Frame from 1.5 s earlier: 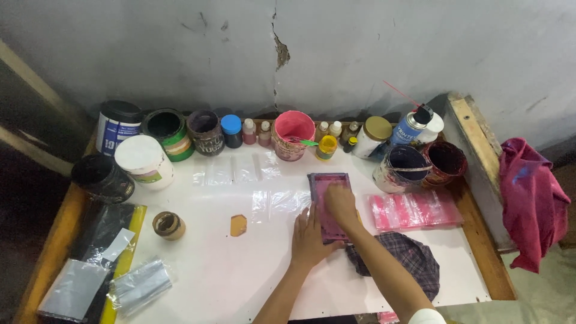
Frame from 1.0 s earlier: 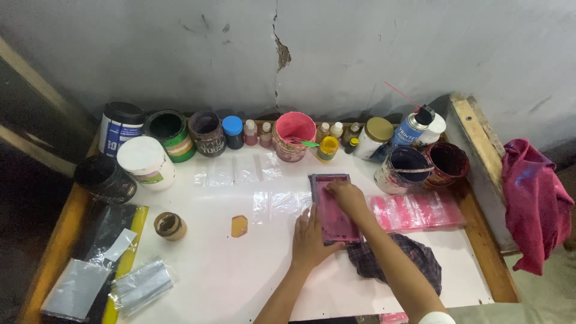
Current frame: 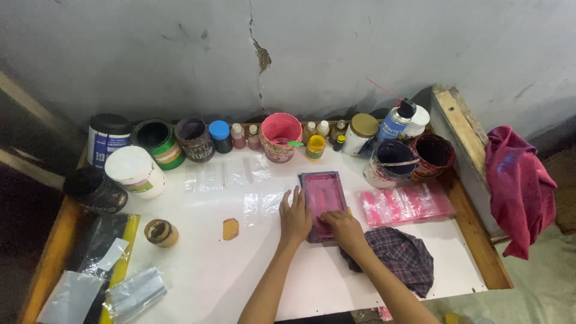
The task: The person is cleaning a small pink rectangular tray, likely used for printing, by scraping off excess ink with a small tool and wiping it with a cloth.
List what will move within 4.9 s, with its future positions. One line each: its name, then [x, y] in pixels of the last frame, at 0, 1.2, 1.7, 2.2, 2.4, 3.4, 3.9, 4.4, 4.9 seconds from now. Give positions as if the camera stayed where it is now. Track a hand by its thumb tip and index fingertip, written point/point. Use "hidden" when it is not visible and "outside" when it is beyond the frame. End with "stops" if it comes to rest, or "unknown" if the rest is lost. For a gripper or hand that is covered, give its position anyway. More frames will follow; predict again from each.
small yellow squeegee: [323, 219] [318, 196] [324, 225] [323, 201] [323, 194] hidden hidden hidden [321, 204]
right hand: [330, 220]/[321, 219] [324, 199]/[315, 198] [331, 229]/[323, 228] [327, 188]/[318, 189] [327, 196]/[321, 195] [326, 209]/[330, 208] [326, 198]/[332, 203] [321, 187]/[319, 185] [325, 206]/[317, 204]

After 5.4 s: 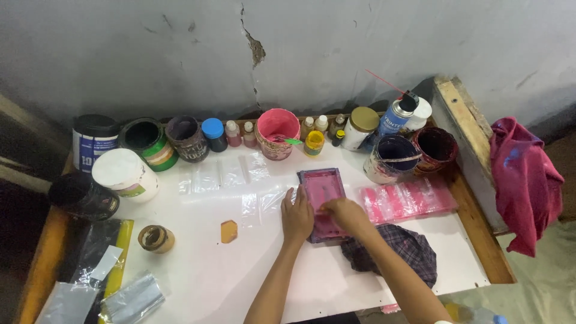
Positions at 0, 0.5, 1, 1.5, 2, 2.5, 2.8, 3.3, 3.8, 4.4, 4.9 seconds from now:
small yellow squeegee: [319, 198] [316, 195] [321, 201] [325, 208] [330, 215] [334, 197] [331, 196] [327, 193] [322, 191] [330, 224] [332, 233]
right hand: [327, 212]/[320, 213] [321, 197]/[312, 196] [324, 233]/[320, 232] [326, 186]/[317, 186] [337, 220]/[326, 216] [328, 201]/[331, 203] [320, 206]/[323, 208] [319, 196]/[320, 198] [326, 193]/[318, 190] [335, 225]/[326, 225] [332, 235]/[328, 234]

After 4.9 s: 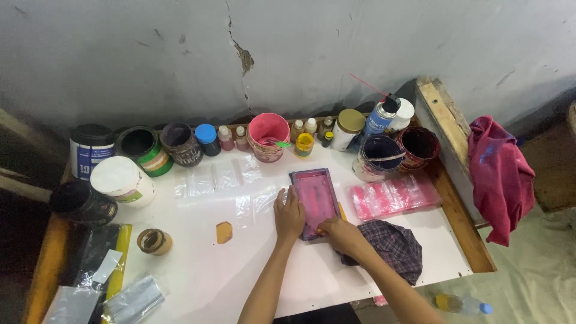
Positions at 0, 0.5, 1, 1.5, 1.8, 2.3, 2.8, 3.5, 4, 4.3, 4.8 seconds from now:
pink screen-printing frame: [316, 202] [316, 202] [315, 203] [315, 203] [315, 203] [315, 201] [316, 201] [316, 201] [319, 198] [320, 194] [276, 217]
small yellow squeegee: [321, 231] [329, 229] [329, 229] [329, 229] [329, 229] [329, 229] [329, 229] [329, 229] [334, 224] [332, 227] [286, 249]
left hand: [299, 202]/[294, 187] [295, 206]/[291, 188] [292, 225]/[291, 212] [291, 226]/[288, 214] [290, 226]/[288, 214] [290, 226]/[288, 214] [290, 227]/[288, 214] [290, 226]/[288, 214] [291, 227]/[289, 215] [285, 224]/[286, 213] [267, 245]/[260, 238]
right hand: [322, 233]/[319, 232] [323, 213]/[325, 218] [335, 213]/[339, 211] [336, 213]/[338, 212] [335, 212]/[338, 211] [335, 211]/[338, 207] [336, 210]/[338, 206] [338, 211]/[339, 207] [340, 209]/[342, 205] [340, 209]/[341, 206] [298, 230]/[300, 223]

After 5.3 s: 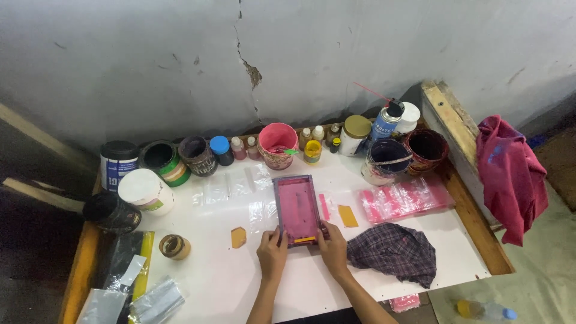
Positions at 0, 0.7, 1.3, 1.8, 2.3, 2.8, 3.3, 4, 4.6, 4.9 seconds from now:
small yellow squeegee: [305, 239] [305, 236] [305, 236] [302, 236] [301, 234] [300, 232] [303, 208] [292, 202] [296, 224] [294, 208]
left hand: [285, 233]/[279, 227] [288, 233]/[282, 225] [301, 247]/[279, 220] [313, 245]/[281, 213] [309, 242]/[284, 214] [309, 243]/[283, 214] [313, 244]/[283, 214] [314, 244]/[281, 214] [310, 241]/[283, 213] [315, 244]/[283, 213]
right hand: [318, 231]/[322, 220] [319, 229]/[322, 219] [323, 226]/[323, 219] [300, 240]/[301, 239] [302, 236]/[301, 236] [302, 235]/[300, 234] [303, 208]/[303, 208] [296, 208]/[292, 201] [301, 235]/[298, 230] [305, 210]/[299, 213]

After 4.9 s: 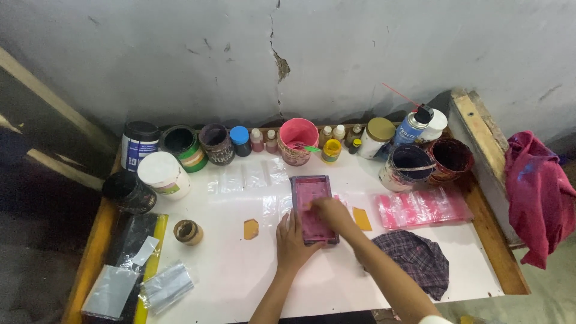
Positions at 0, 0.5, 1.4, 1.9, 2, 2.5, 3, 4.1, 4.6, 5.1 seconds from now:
small yellow squeegee: [309, 206] [311, 201] [319, 232] [318, 228] [318, 228] [314, 197] [305, 194] [305, 185] [307, 206] [310, 230]
right hand: [320, 209]/[313, 212] [317, 207]/[315, 207] [322, 233]/[322, 233] [321, 229]/[318, 229] [320, 229]/[317, 228] [311, 199]/[314, 201] [301, 193]/[307, 199] [302, 185]/[312, 189] [309, 212]/[307, 206] [317, 238]/[312, 234]

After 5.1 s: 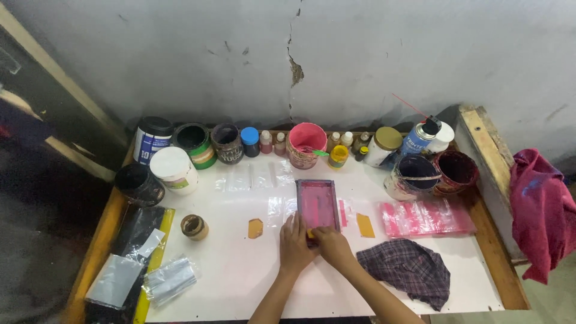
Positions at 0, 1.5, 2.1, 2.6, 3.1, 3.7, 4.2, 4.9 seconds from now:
small yellow squeegee: [312, 234] [315, 217] [311, 207] [311, 236] [308, 189] [310, 220] [316, 199] [318, 219]
right hand: [318, 242]/[314, 237] [311, 221]/[316, 219] [314, 211]/[309, 205] [317, 244]/[312, 240] [309, 189]/[302, 190] [313, 228]/[308, 218] [318, 200]/[314, 197] [324, 229]/[318, 221]

